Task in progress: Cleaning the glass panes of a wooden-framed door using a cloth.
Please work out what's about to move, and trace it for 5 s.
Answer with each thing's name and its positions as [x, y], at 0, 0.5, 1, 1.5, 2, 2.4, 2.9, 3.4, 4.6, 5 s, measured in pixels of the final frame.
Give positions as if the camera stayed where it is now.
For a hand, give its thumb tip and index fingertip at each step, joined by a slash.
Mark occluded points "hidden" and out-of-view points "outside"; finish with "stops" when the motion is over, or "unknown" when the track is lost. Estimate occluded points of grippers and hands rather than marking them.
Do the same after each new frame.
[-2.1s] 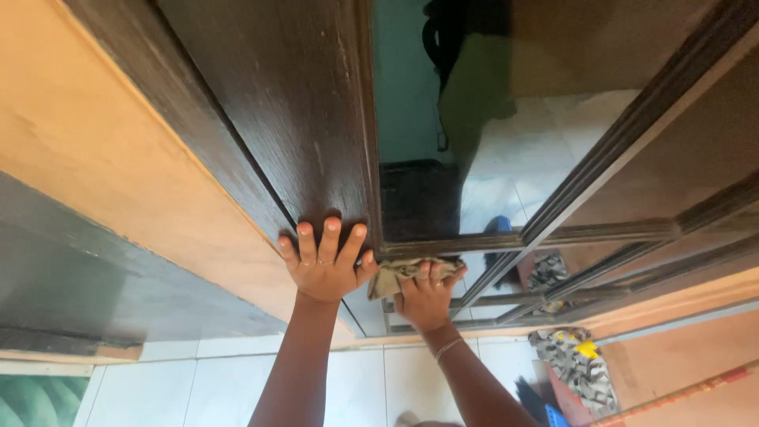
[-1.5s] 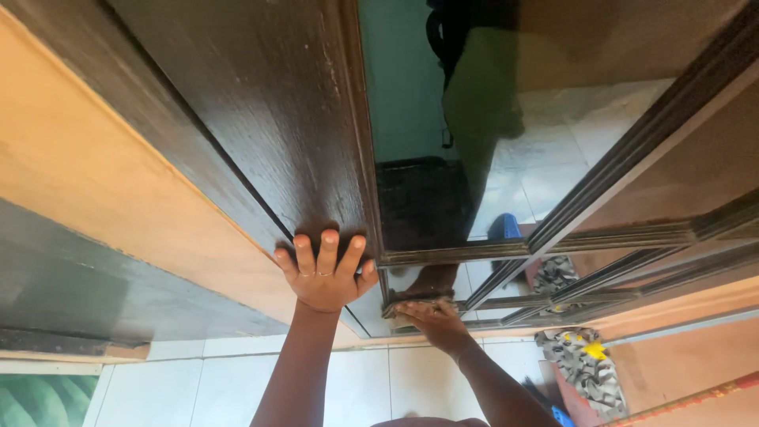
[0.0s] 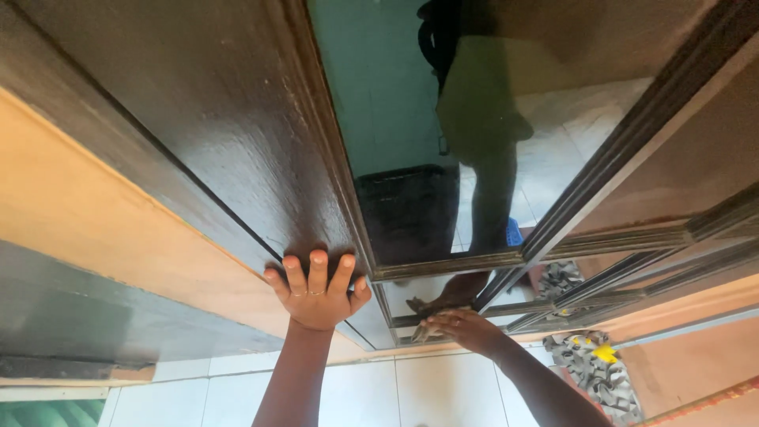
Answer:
beige cleaning cloth: [429, 325] [491, 313] [537, 280] [558, 261] [593, 351] [710, 426] outside outside outside outside
left hand: [359, 277]/[348, 252] [346, 275]/[329, 245] [390, 274]/[344, 254] [476, 319]/[447, 303] [555, 337]/[522, 305] [640, 385]/[631, 369] outside outside outside/[739, 350] outside/[716, 333]
right hand: [456, 332]/[426, 322] [498, 334]/[493, 327] [536, 296]/[514, 283] [567, 271]/[563, 262] [607, 354]/[587, 323] outside outside outside outside outside

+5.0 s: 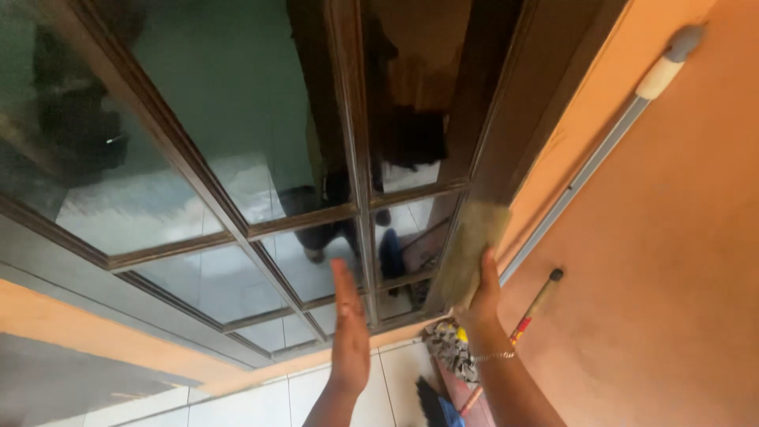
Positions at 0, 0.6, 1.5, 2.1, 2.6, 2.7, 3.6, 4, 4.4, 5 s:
beige cleaning cloth: [472, 255] [409, 169] [475, 63] [420, 187] [419, 222] [415, 248] [431, 236] [398, 263] [395, 224] [353, 289]
left hand: [346, 303]/[339, 261] [264, 315]/[248, 276] [189, 404]/[173, 367] [237, 366]/[217, 323] [212, 419]/[200, 382] outside/[207, 402] [219, 381]/[208, 353] [191, 387]/[172, 373] [117, 331]/[106, 305] [51, 298]/outside
right hand: [491, 247]/[468, 226] [392, 188]/[366, 182] [440, 97]/[457, 43] [412, 198]/[388, 190] [401, 238]/[385, 232] [406, 264]/[387, 258] [410, 238]/[448, 230] [416, 246]/[391, 233] [369, 236]/[402, 229] [333, 303]/[351, 284]

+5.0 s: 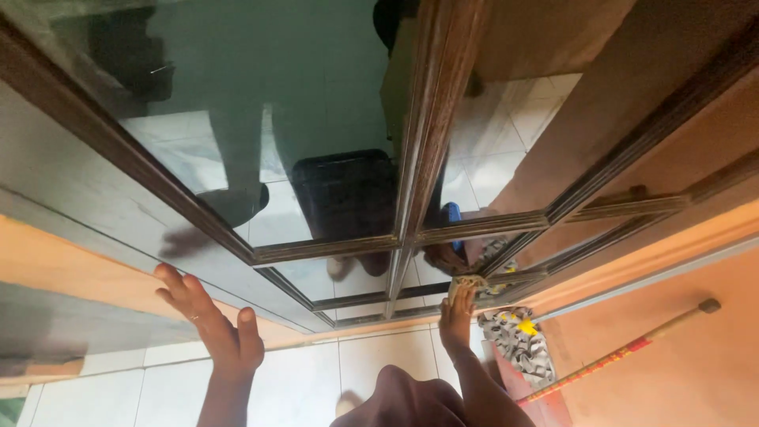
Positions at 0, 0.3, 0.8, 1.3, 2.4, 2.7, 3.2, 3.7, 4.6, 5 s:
beige cleaning cloth: [466, 287] [478, 265] [444, 283] [449, 259] [418, 282] [422, 281] [414, 291] [441, 287] [324, 353] [306, 357]
left hand: [240, 311]/[176, 276] [230, 267]/[199, 239] [229, 269]/[201, 248] [237, 261]/[204, 235] [245, 254]/[207, 233] [242, 259]/[203, 239] [242, 261]/[203, 242] [247, 261]/[204, 241] [245, 324]/[287, 308] [276, 363]/[304, 333]
right hand: [444, 300]/[463, 281] [459, 266]/[487, 261] [412, 289]/[442, 279] [418, 269]/[451, 250] [392, 300]/[409, 280] [394, 291]/[415, 271] [392, 299]/[413, 280] [435, 315]/[440, 284] [349, 329]/[332, 315] [297, 326]/[292, 307]

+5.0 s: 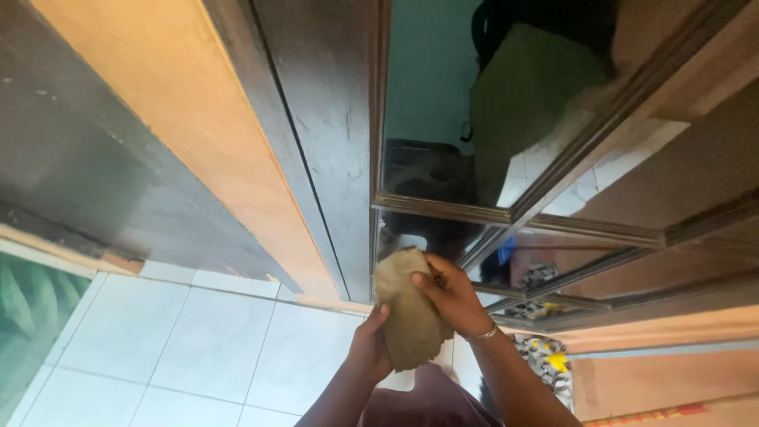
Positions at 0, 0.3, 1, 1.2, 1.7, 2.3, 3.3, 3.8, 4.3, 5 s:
beige cleaning cloth: [409, 308] [449, 322] [480, 244] [479, 252] [495, 262] [459, 297] [428, 278] [448, 245] [435, 287] [517, 259]
left hand: [385, 304]/[400, 290] [416, 336]/[446, 298] [502, 262]/[492, 224] [506, 259]/[518, 237] [526, 265]/[522, 239] [452, 283]/[448, 279] [415, 270]/[425, 250] [476, 237]/[434, 226] [406, 270]/[413, 251] [554, 262]/[515, 233]
right hand: [414, 277]/[408, 260] [442, 291]/[420, 280] [615, 229]/[646, 210] [614, 232]/[677, 230] [594, 215]/[665, 224] [596, 204]/[666, 187] [612, 226]/[653, 199] [608, 218]/[649, 185] [652, 273]/[670, 261] [743, 236]/outside

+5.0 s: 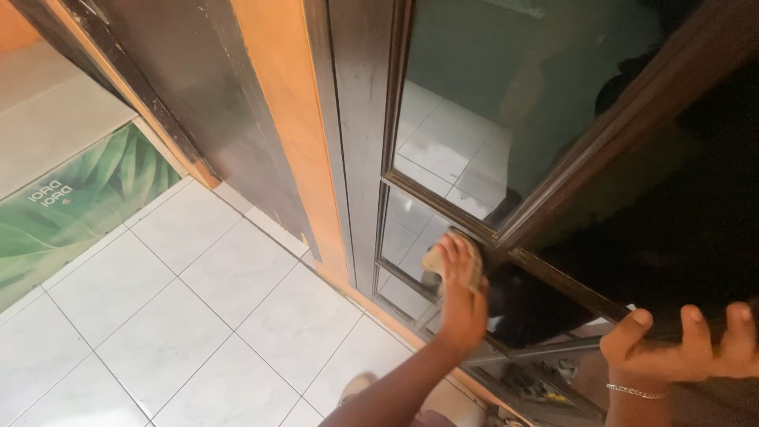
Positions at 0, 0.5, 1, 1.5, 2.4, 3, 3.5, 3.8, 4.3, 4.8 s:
beige cleaning cloth: [452, 261] [402, 274] [422, 244] [466, 250] [425, 263] [434, 263] [423, 274] [393, 216] [421, 274] [451, 250]
left hand: [482, 279]/[460, 238] [401, 258]/[416, 251] [431, 241]/[427, 235] [490, 262]/[460, 227] [439, 272]/[442, 264] [461, 297]/[453, 261] [394, 232]/[412, 221] [395, 200]/[373, 199] [385, 229]/[396, 226] [470, 264]/[445, 230]
right hand: [644, 317]/[687, 302] [645, 325]/[704, 311] [616, 339]/[668, 325] [625, 310]/[682, 298] [626, 315]/[684, 308] [626, 316]/[688, 319] [615, 318]/[669, 323] [616, 319]/[671, 320] [624, 324]/[668, 313] [616, 318]/[655, 312]

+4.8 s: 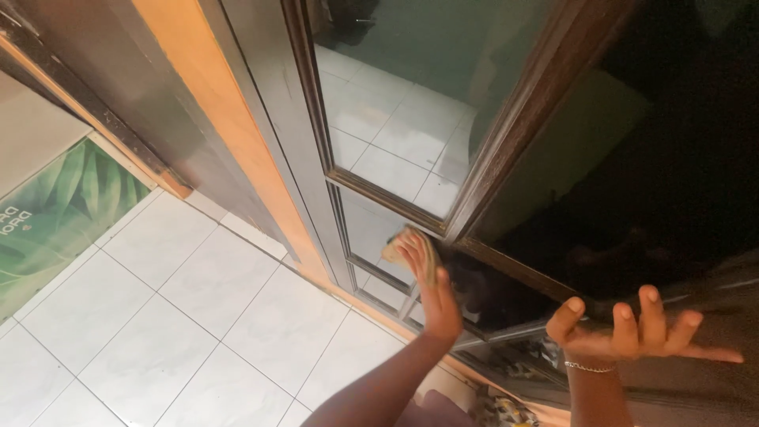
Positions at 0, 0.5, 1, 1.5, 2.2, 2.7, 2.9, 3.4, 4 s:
beige cleaning cloth: [413, 253] [374, 250] [401, 285] [416, 315] [482, 271] [480, 309] [513, 295] [475, 340] [602, 357]
left hand: [432, 265]/[407, 232] [354, 234]/[364, 228] [392, 280]/[399, 279] [448, 330]/[457, 305] [272, 287]/[295, 262] [236, 291]/[253, 269] [281, 289]/[302, 266] [321, 290]/[333, 264] [446, 309]/[447, 272]
right hand: [584, 305]/[617, 297] [583, 293]/[622, 284] [544, 305]/[575, 289] [446, 341]/[449, 313] [468, 280]/[459, 253] [482, 328]/[465, 302] [505, 306]/[500, 279] [469, 350]/[466, 331] [610, 364]/[599, 339]

